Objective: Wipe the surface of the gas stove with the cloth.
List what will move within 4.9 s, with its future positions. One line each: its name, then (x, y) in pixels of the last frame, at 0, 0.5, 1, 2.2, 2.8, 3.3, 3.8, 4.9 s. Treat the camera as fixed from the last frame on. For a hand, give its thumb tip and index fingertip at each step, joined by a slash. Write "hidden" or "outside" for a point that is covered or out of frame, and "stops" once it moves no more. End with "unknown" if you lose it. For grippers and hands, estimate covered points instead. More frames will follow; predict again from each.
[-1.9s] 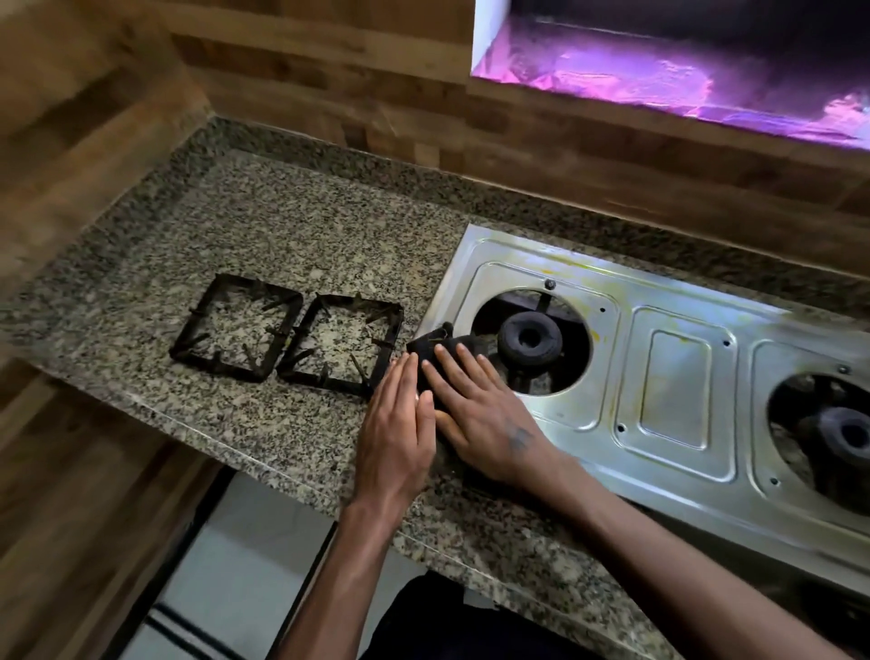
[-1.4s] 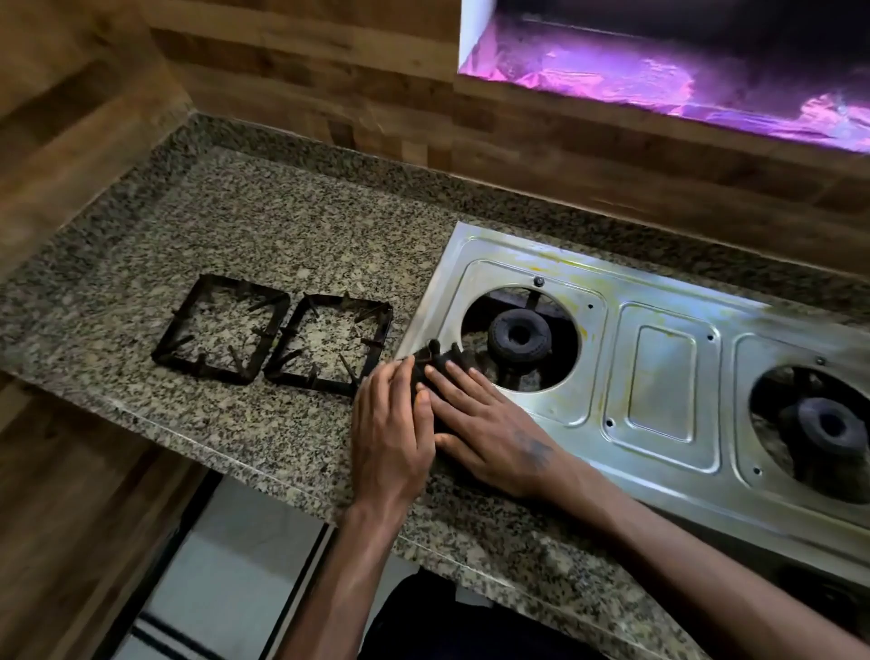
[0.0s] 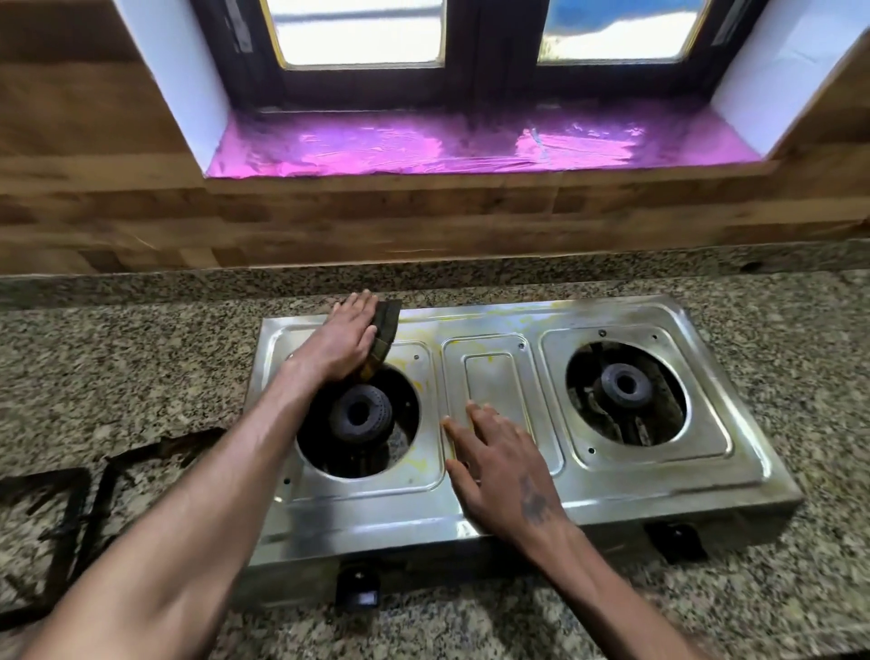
black and yellow plaid cloth: (378, 333) (456, 339) (503, 323) (690, 449) (680, 347) (672, 316) (630, 321) (538, 317)
left hand: (371, 325)/(370, 292) (437, 336)/(439, 310) (426, 346)/(425, 321) (517, 392)/(503, 353) (524, 399)/(507, 354) (527, 398)/(507, 354) (525, 397)/(507, 351) (489, 376)/(485, 347)
right hand: (451, 465)/(453, 422) (452, 361)/(465, 319) (465, 350)/(488, 320) (664, 473)/(667, 428) (662, 376)/(681, 335) (665, 340)/(677, 307) (646, 283)/(630, 295) (531, 344)/(525, 314)

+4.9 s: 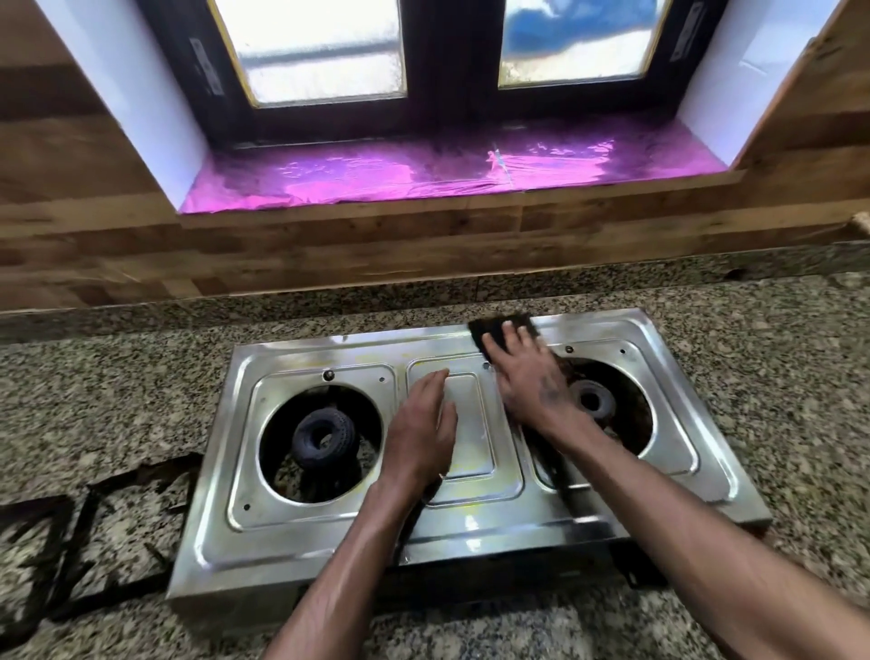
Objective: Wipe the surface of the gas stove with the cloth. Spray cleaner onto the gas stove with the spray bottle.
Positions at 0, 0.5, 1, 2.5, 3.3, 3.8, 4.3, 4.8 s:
black and yellow plaid cloth: (502, 336) (472, 405) (474, 411) (576, 490) outside (802, 496) (802, 509) outside
left hand: (448, 398)/(445, 368) (446, 400)/(429, 365) (450, 389)/(455, 368) (528, 458)/(567, 462) outside (789, 439)/(783, 434) (805, 505)/(787, 490) outside
right hand: (494, 363)/(490, 333) (491, 407)/(500, 384) (499, 408)/(509, 397) (604, 487)/(608, 479) outside outside/(852, 454) outside outside

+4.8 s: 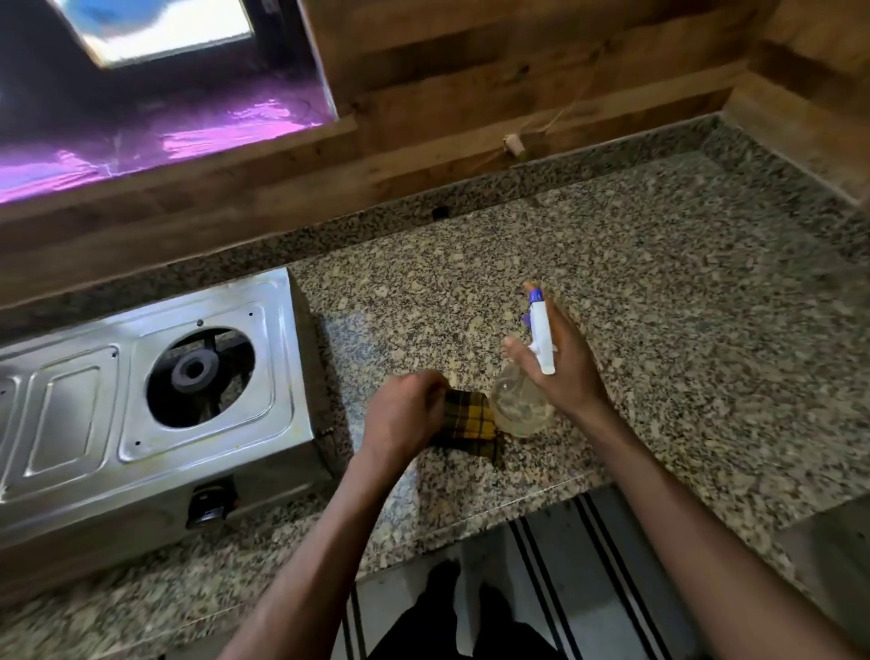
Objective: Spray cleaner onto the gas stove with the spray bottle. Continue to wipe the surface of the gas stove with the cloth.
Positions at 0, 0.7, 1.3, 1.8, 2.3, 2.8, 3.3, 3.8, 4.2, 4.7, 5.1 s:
black and yellow plaid cloth: (459, 420) (402, 432) (402, 432) (402, 432) (402, 432) (402, 432) (402, 432) (402, 432) (425, 427) (451, 419) (457, 424)
clear spray bottle with white and blue nozzle: (527, 378) (415, 536) (410, 485) (310, 444) (246, 558) (52, 575) (145, 497) (273, 528) (517, 466) (583, 366) (594, 369)
left hand: (440, 388)/(447, 384) (260, 478)/(237, 444) (195, 486)/(194, 449) (104, 491)/(104, 470) (23, 525)/(17, 499) outside outside (116, 485)/(134, 441) (377, 442)/(389, 414) (425, 417)/(429, 372) (426, 402)/(427, 392)
right hand: (504, 340)/(525, 291) (311, 478)/(318, 493) (288, 400)/(289, 420) (150, 378)/(153, 396) (43, 538)/(53, 547) outside outside (106, 444)/(135, 456) (454, 373)/(453, 389) (581, 303)/(580, 296) (527, 400)/(531, 386)

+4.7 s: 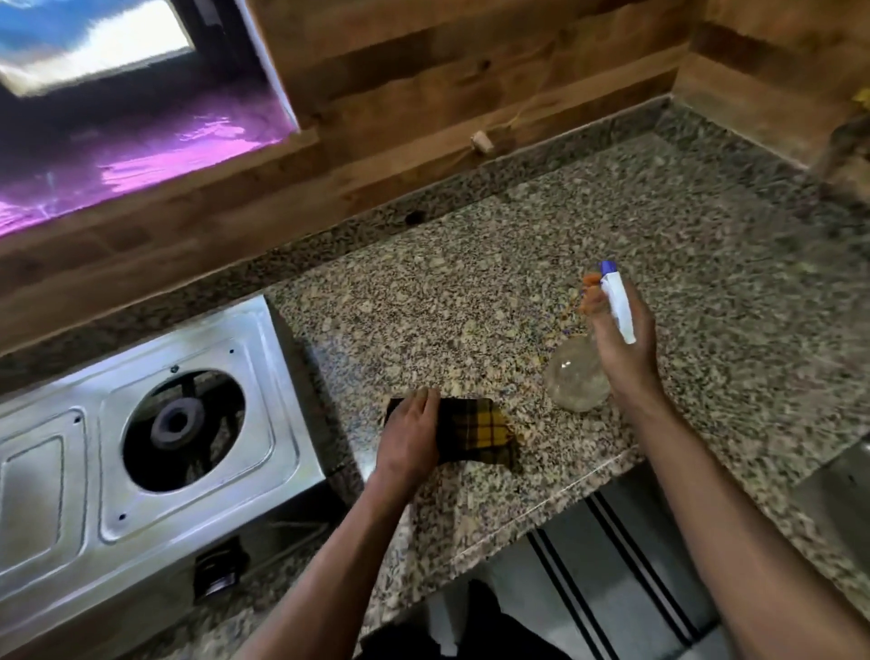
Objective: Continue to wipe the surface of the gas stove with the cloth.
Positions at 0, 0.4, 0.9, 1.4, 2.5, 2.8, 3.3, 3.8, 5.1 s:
black and yellow plaid cloth: (461, 429) (467, 432) (436, 415) (296, 454) (103, 477) (104, 452) (94, 457) (96, 431) (154, 500)
left hand: (438, 432)/(434, 385) (435, 416)/(434, 405) (420, 410)/(421, 398) (216, 484)/(214, 476) outside outside outside outside outside
right hand: (588, 296)/(585, 288) (543, 400)/(546, 385) (445, 412)/(462, 409) (247, 462)/(239, 450) outside (11, 531)/(9, 491) outside outside outside/(6, 532)

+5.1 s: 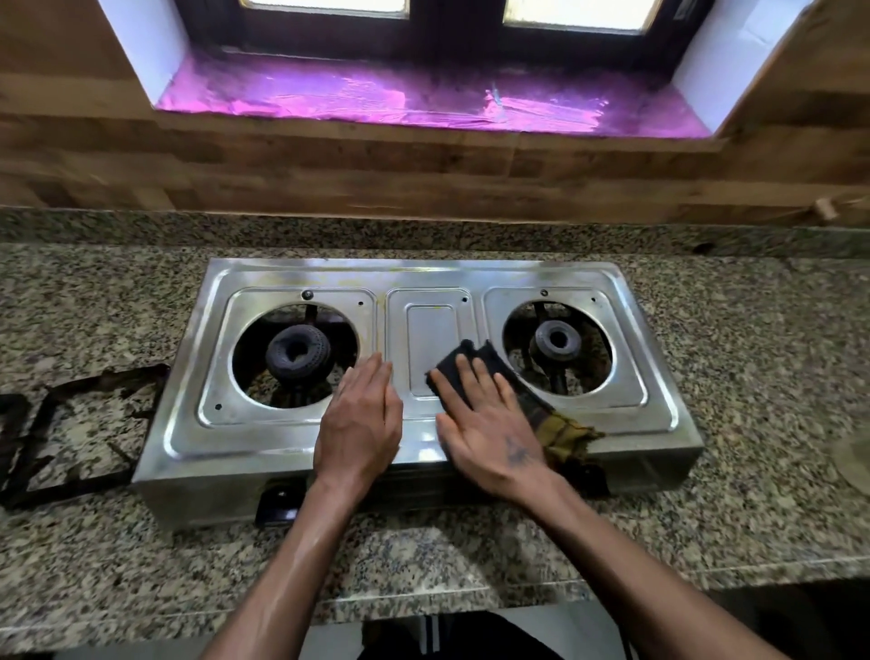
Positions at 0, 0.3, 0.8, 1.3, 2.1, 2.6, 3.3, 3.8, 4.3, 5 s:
black and yellow plaid cloth: (514, 395) (551, 407) (564, 412) (536, 390) (675, 390) (638, 332) (616, 298) (599, 265) (612, 271) (580, 271)
left hand: (390, 389)/(387, 365) (397, 391)/(390, 364) (433, 387)/(421, 356) (423, 397)/(415, 362) (478, 389)/(462, 356) (475, 389)/(463, 352) (474, 390)/(465, 354) (480, 365)/(465, 329) stops
right hand: (442, 414)/(437, 366) (493, 427)/(482, 379) (501, 441)/(489, 390) (467, 413)/(456, 373) (628, 409)/(627, 371) (617, 354)/(624, 323) (597, 326)/(600, 294) (585, 290)/(585, 262) (581, 287)/(562, 261) (523, 277)/(519, 250)

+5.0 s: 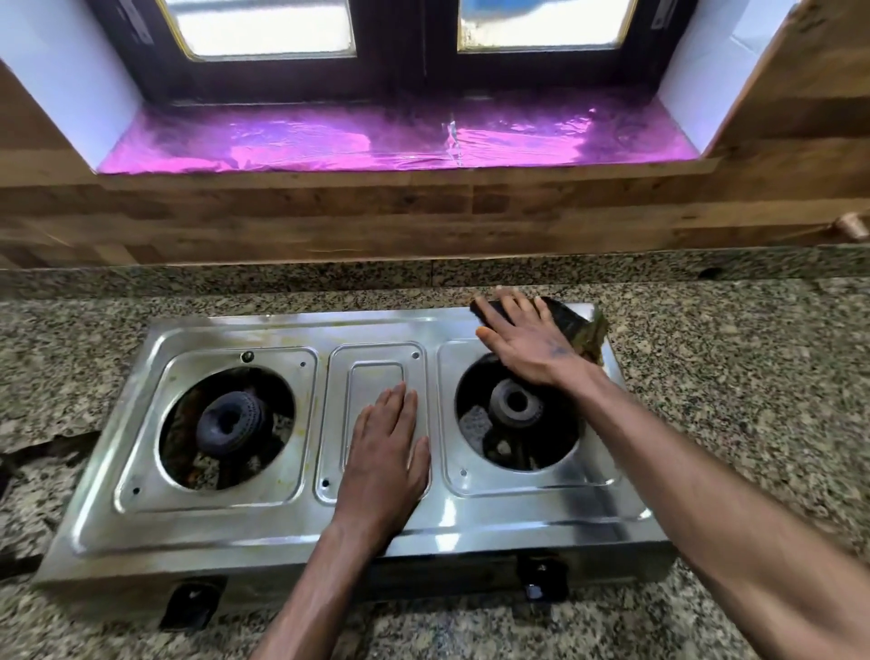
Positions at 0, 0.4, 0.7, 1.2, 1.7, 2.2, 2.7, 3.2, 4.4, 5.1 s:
black and yellow plaid cloth: (546, 318) (492, 323) (576, 330) (570, 317) (622, 459) (633, 466) (585, 511) (630, 491) (481, 497) (440, 460)
left hand: (422, 437)/(413, 395) (415, 439)/(411, 394) (414, 440)/(410, 394) (415, 441)/(411, 393) (416, 439)/(409, 392) (416, 438)/(410, 393) (414, 438)/(409, 393) (413, 439)/(408, 393) (355, 485)/(357, 442) (341, 490)/(344, 444)
right hand: (481, 328)/(481, 295) (435, 340)/(425, 311) (563, 360)/(560, 327) (542, 347)/(547, 310) (594, 521)/(595, 452) (581, 517)/(593, 448) (509, 554)/(513, 478) (560, 519)/(575, 453) (414, 529)/(395, 474) (374, 498)/(366, 442)

